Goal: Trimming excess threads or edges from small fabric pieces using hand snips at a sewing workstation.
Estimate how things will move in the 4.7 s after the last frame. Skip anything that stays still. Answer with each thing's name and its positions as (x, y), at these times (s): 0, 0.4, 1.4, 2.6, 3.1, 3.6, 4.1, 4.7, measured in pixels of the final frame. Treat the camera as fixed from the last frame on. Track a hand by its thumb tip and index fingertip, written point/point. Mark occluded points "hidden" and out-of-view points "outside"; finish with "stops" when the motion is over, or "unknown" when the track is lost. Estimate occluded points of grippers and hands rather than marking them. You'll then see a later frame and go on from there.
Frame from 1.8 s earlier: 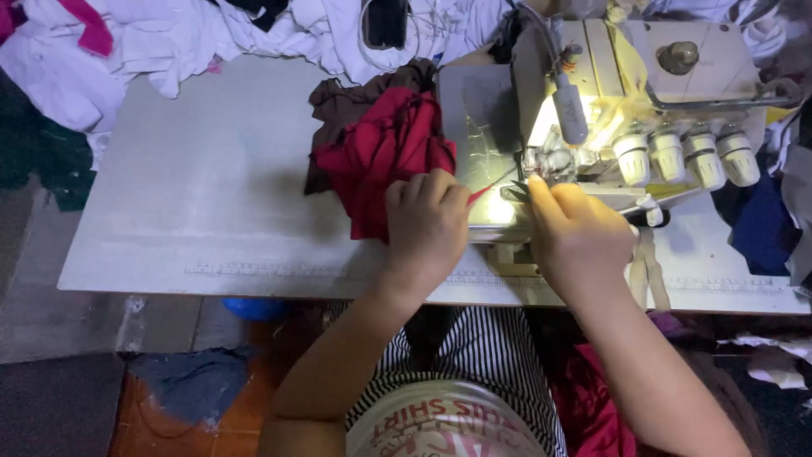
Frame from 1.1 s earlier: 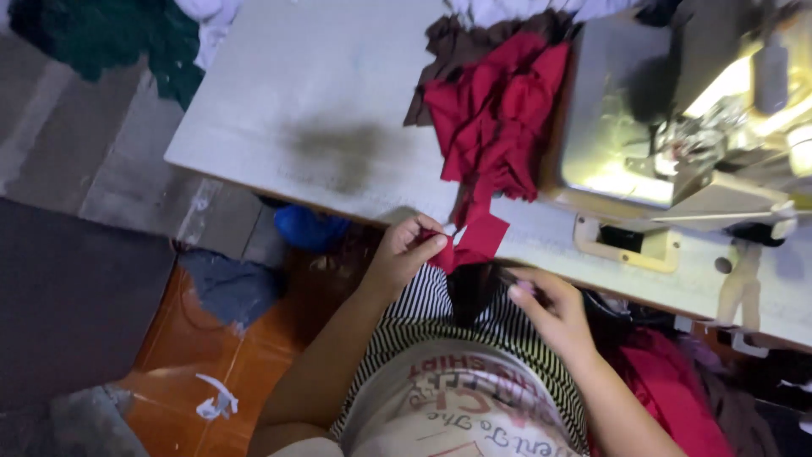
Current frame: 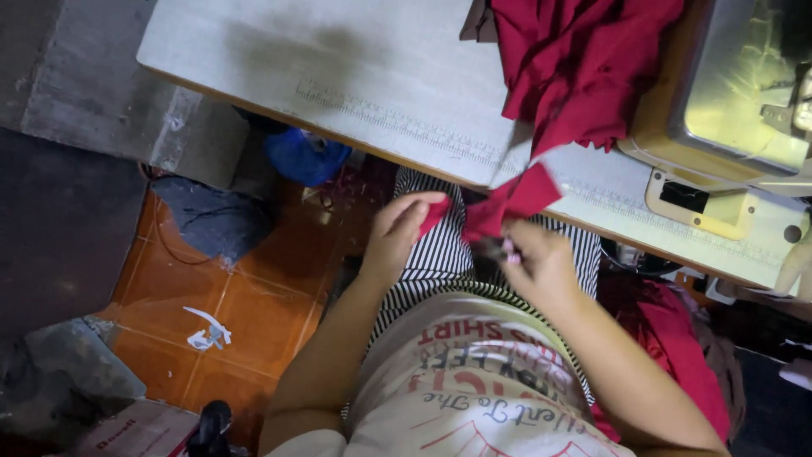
pink-handled thread snips: (500, 249) (492, 275) (493, 267) (492, 281) (492, 229) (487, 298) (499, 238) (505, 249)
bunch of small red fabric pieces: (433, 216) (456, 264) (440, 216) (482, 239) (463, 242) (486, 246) (463, 246) (456, 228)
left hand: (428, 206)/(447, 200) (469, 244)/(467, 239) (434, 212)/(461, 205) (491, 225)/(488, 216) (466, 244)/(460, 234) (486, 202)/(503, 217) (485, 255)/(481, 247) (461, 210)/(470, 209)
right hand: (500, 249)/(495, 237) (456, 280)/(471, 262) (476, 272)/(482, 258) (489, 282)/(492, 272) (491, 216)/(489, 235) (482, 303)/(479, 296) (501, 224)/(499, 253) (510, 255)/(507, 240)

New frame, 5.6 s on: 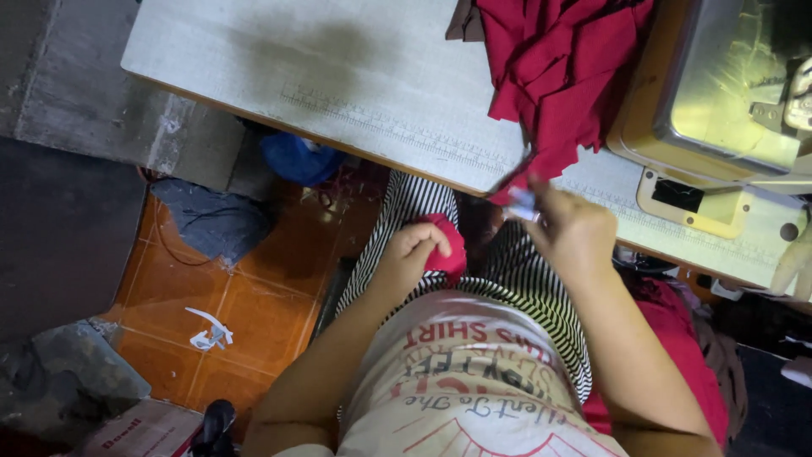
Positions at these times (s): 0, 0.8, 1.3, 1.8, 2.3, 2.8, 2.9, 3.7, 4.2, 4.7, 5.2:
pink-handled thread snips: (521, 206) (487, 251) (508, 252) (497, 250) (518, 223) (504, 256) (504, 242) (490, 274) (492, 237) (490, 277) (494, 247)
bunch of small red fabric pieces: (444, 246) (453, 255) (453, 242) (453, 246) (456, 243) (460, 255) (456, 253) (471, 247) (458, 253) (471, 243) (455, 251)
left hand: (437, 239)/(449, 252) (463, 274)/(459, 260) (454, 232)/(469, 229) (477, 257)/(472, 247) (450, 233)/(464, 246) (479, 257)/(470, 241) (474, 266)/(466, 250) (489, 238)/(492, 232) (472, 257)/(470, 247) (477, 225)/(489, 228) (472, 254)/(469, 246)
right hand: (520, 216)/(533, 187) (485, 242)/(486, 267) (515, 254)/(515, 244) (495, 238)/(495, 266) (531, 227)/(537, 215) (510, 248)/(492, 254) (505, 230)/(489, 244) (491, 280)/(494, 270) (488, 232)/(487, 253) (497, 281)/(503, 275) (495, 237)/(486, 255)

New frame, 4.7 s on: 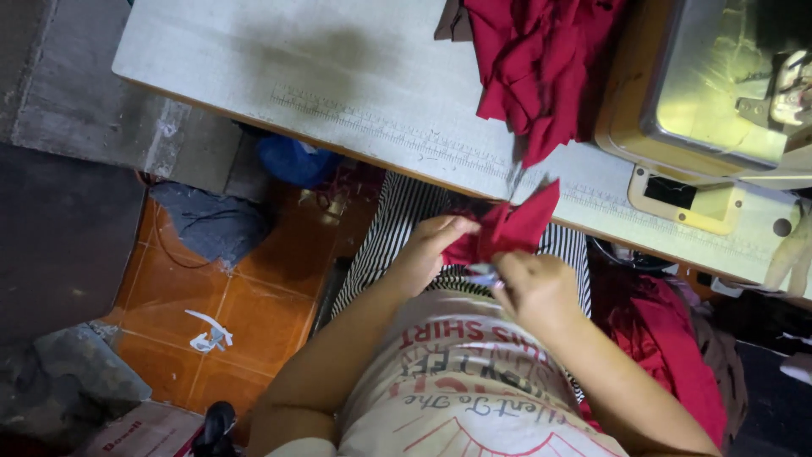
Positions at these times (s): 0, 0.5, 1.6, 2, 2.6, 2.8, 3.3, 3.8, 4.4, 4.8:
pink-handled thread snips: (483, 275) (486, 245) (479, 238) (474, 212) (486, 260) (477, 227) (484, 167) (476, 284) (437, 234) (471, 232)
chain of stitched red fabric strips: (540, 74) (532, 82) (528, 69) (528, 69) (528, 69) (528, 69) (532, 54) (538, 62) (530, 72) (536, 73)
bunch of small red fabric pieces: (463, 241) (448, 250) (442, 249) (440, 254) (452, 245) (449, 250) (442, 252) (462, 244) (431, 269) (430, 249)
left hand: (468, 223)/(481, 226) (465, 252)/(462, 245) (460, 254)/(449, 249) (429, 244)/(427, 243) (464, 235)/(457, 227) (461, 254)/(452, 244) (434, 244)/(444, 249) (471, 237)/(469, 226) (445, 255)/(441, 246) (412, 236)/(427, 234)
right hand: (490, 279)/(497, 273) (487, 235)/(479, 253) (474, 223)/(480, 254) (454, 220)/(465, 211) (455, 274)/(472, 251) (475, 218)/(476, 242) (461, 196)/(470, 123) (473, 290)/(475, 283) (431, 228)/(440, 246) (477, 236)/(483, 223)

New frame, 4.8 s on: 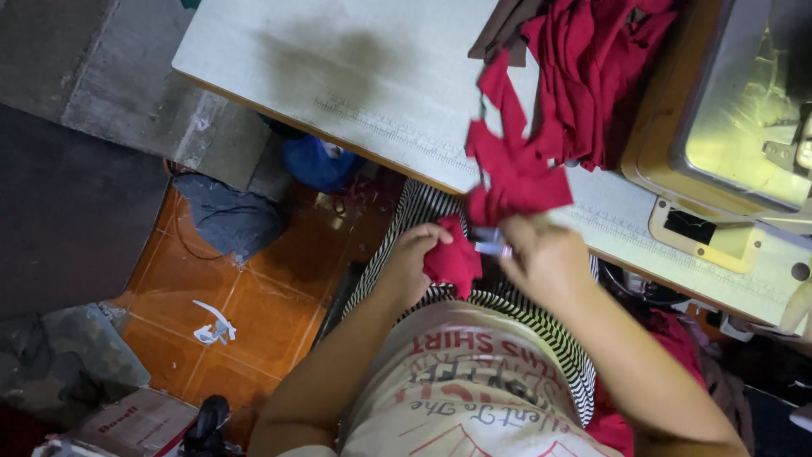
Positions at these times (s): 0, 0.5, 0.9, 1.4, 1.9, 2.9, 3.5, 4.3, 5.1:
pink-handled thread snips: (494, 245) (511, 257) (478, 261) (500, 295) hidden hidden (491, 241) (513, 235) (476, 249)
chain of stitched red fabric strips: (571, 99) (578, 101) (585, 104) (594, 79) (594, 79) (594, 79) (584, 90) stops
bunch of small red fabric pieces: (453, 258) (451, 265) (446, 280) (454, 300) (674, 362) hidden hidden hidden hidden
bunch of small red fabric pieces: hidden hidden hidden hidden hidden hidden hidden (456, 228) (432, 252)
left hand: (436, 244)/(450, 243) (466, 259)/(458, 252) (458, 278)/(452, 270) (460, 309)/(455, 293) (622, 341)/(633, 310) (457, 205)/(452, 203) (472, 228)/(464, 211) (457, 237)/(458, 224) (417, 239)/(426, 236)
right hand: (499, 250)/(507, 238) (508, 245)/(494, 250) (464, 243)/(469, 266) (502, 352)/(480, 269) (673, 387)/(704, 337) unknown

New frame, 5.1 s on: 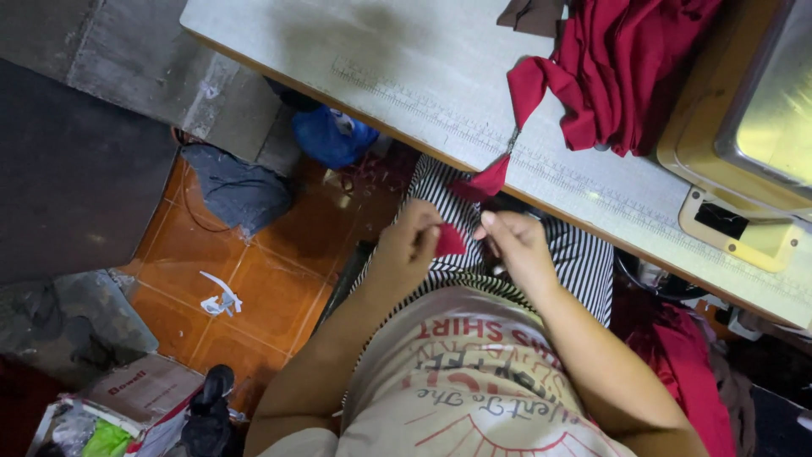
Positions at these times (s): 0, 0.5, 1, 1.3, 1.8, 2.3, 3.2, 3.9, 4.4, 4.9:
pink-handled thread snips: (491, 239) (495, 268) (494, 228) (496, 268) (490, 221) (494, 261) (529, 182) (497, 227) (505, 247) (496, 239)
chain of stitched red fabric strips: (614, 76) (616, 68) (617, 65) (618, 66) (615, 66) (613, 61) (605, 65) (603, 76) (615, 66) (597, 88)
bunch of small red fabric pieces: (447, 240) (464, 212) (458, 198) (457, 231) (454, 231) (476, 220) (468, 228) (464, 238) (478, 222) (465, 243)
left hand: (432, 226)/(441, 223) (472, 195)/(476, 191) (459, 183)/(464, 179) (479, 206)/(475, 205) (456, 231)/(455, 223) (480, 191)/(485, 199) (464, 218)/(476, 228) (468, 244)/(462, 238) (480, 205)/(486, 208) (473, 236)/(469, 224)
right hand: (483, 212)/(476, 231) (462, 285)/(457, 249) (469, 229)/(467, 202) (480, 264)/(473, 250) (478, 204)/(478, 223) (498, 268)/(498, 255) (518, 205)/(544, 164) (486, 211)/(485, 231) (512, 249)/(513, 237) (492, 226)/(487, 242)

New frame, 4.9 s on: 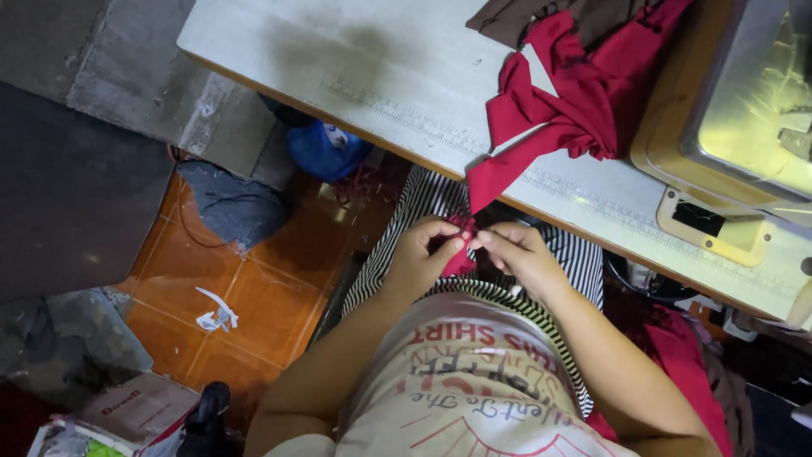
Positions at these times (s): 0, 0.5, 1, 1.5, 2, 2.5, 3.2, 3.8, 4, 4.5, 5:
pink-handled thread snips: (486, 244) (518, 190) (513, 224) (477, 224) (488, 263) (480, 224) (494, 265) (480, 254) (473, 261) (495, 228) (496, 240)
chain of stitched red fabric strips: (574, 99) (569, 101) (575, 99) (580, 99) (584, 108) (582, 106) (587, 112) (587, 117) stops
bunch of small red fabric pieces: (457, 249) (439, 246) (455, 230) (425, 238) (453, 236) (441, 243) (461, 248) (441, 252) (432, 256) (411, 244) (452, 227)
left hand: (464, 242)/(459, 231) (426, 230)/(432, 232) (461, 233)/(462, 226) (402, 239)/(415, 237) (461, 245)/(457, 233) (439, 241)/(442, 231) (477, 239)/(474, 237) (449, 265)/(441, 264) (439, 272)/(435, 274) (392, 226)/(412, 224) (461, 232)/(458, 223)
right hand: (481, 231)/(478, 248) (498, 218)/(525, 176) (511, 236)/(522, 208) (457, 233)/(454, 221) (471, 266)/(470, 265) (476, 218)/(479, 226) (474, 259)/(481, 256) (476, 240)/(470, 255) (463, 242)/(460, 262) (471, 245)/(484, 218) (493, 229)/(484, 236)

